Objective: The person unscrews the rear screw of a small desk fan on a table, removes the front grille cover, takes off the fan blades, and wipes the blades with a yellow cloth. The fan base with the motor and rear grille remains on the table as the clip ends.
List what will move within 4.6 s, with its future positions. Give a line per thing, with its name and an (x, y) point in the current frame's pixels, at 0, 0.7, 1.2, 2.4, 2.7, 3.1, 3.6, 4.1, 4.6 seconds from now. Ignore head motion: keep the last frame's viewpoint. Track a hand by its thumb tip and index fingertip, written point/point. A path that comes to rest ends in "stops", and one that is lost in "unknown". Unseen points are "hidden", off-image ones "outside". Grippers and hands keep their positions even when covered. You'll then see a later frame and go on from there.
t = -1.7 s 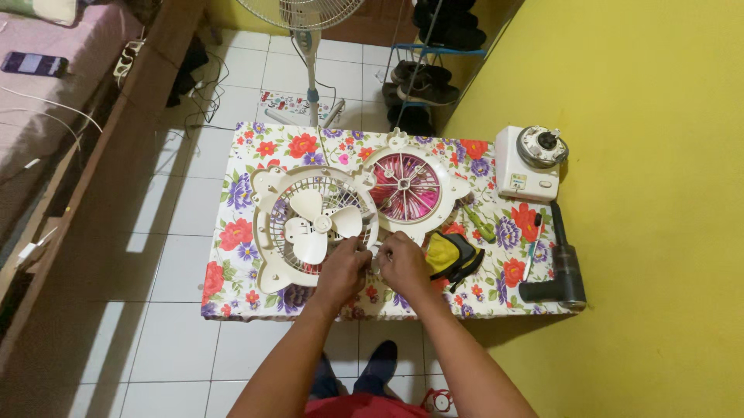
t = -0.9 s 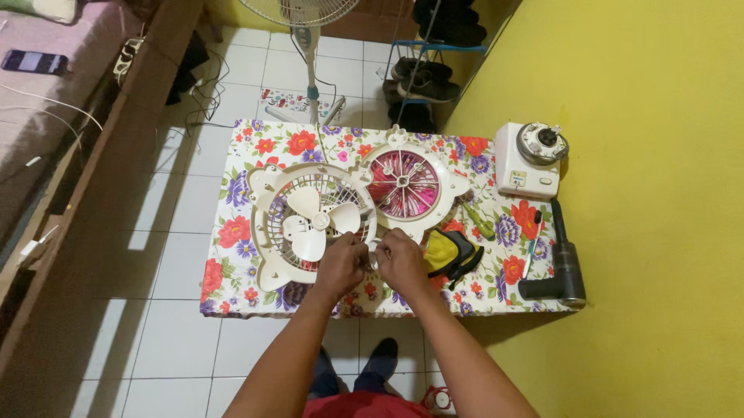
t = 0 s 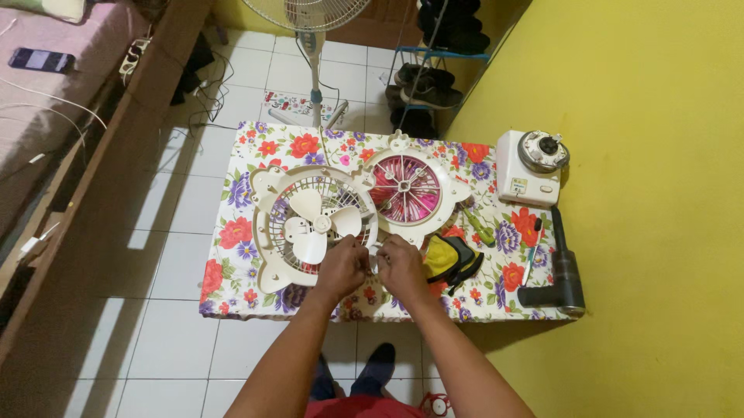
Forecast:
left hand: (365, 263)/(365, 265) (365, 265)/(364, 262) (364, 264)/(364, 263) (370, 253)/(365, 248) (372, 253)/(368, 248) (375, 256)/(368, 254) (374, 260)/(369, 257) (374, 256)/(369, 252) (372, 250)/(365, 253)
right hand: (381, 258)/(381, 256) (378, 253)/(380, 250) (379, 253)/(380, 250) (377, 247)/(370, 242) stops

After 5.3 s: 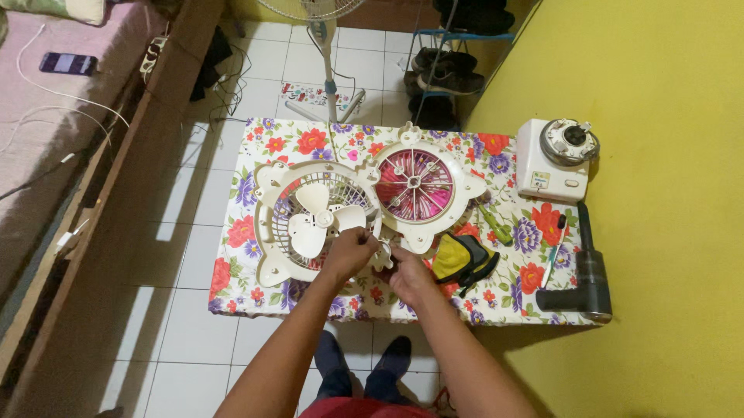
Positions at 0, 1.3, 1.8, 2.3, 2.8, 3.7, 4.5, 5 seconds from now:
small white desk fan with blades: (319, 221) (311, 215) (321, 219) (340, 229) (334, 228) (325, 231) stops
yellow and black cloth: (463, 259) (455, 266) (366, 199) (302, 203) (309, 211) (315, 209) (313, 253) (311, 212)
left hand: (377, 238)/(375, 244) (311, 224)/(313, 219) (278, 213)/(275, 195) (300, 209)/(279, 205) (293, 207)/(264, 192) (329, 232)/(336, 231) (289, 203)/(321, 218) (307, 204)/(326, 214)
right hand: (391, 242)/(379, 239) (449, 264)/(461, 251) (376, 206)/(375, 182) (318, 229)/(318, 207) (331, 242)/(320, 235) (342, 225)/(332, 205) (335, 268)/(327, 259) (330, 235)/(326, 220)

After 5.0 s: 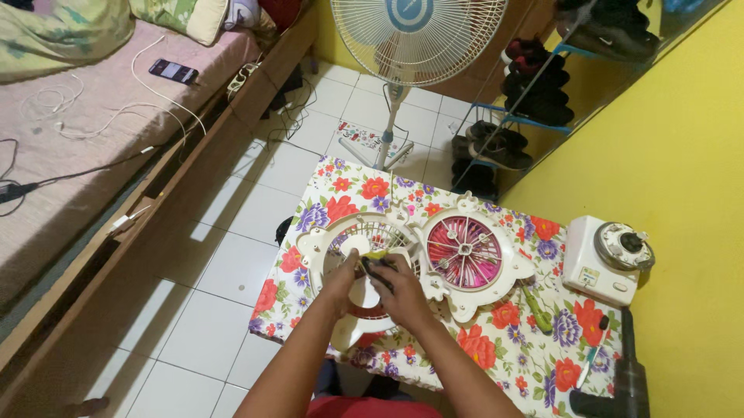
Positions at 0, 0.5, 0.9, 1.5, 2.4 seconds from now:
yellow and black cloth: (375, 261) (388, 262) (394, 254) (401, 277) (370, 241)
left hand: (360, 246)/(372, 259) (367, 255)/(369, 270) (367, 254)/(368, 270) (373, 256)/(364, 274) (383, 276)/(368, 279)
right hand: (376, 282)/(375, 267) (394, 279)/(391, 268) (399, 275)/(395, 262) (407, 286)/(402, 285) (377, 256)/(365, 240)

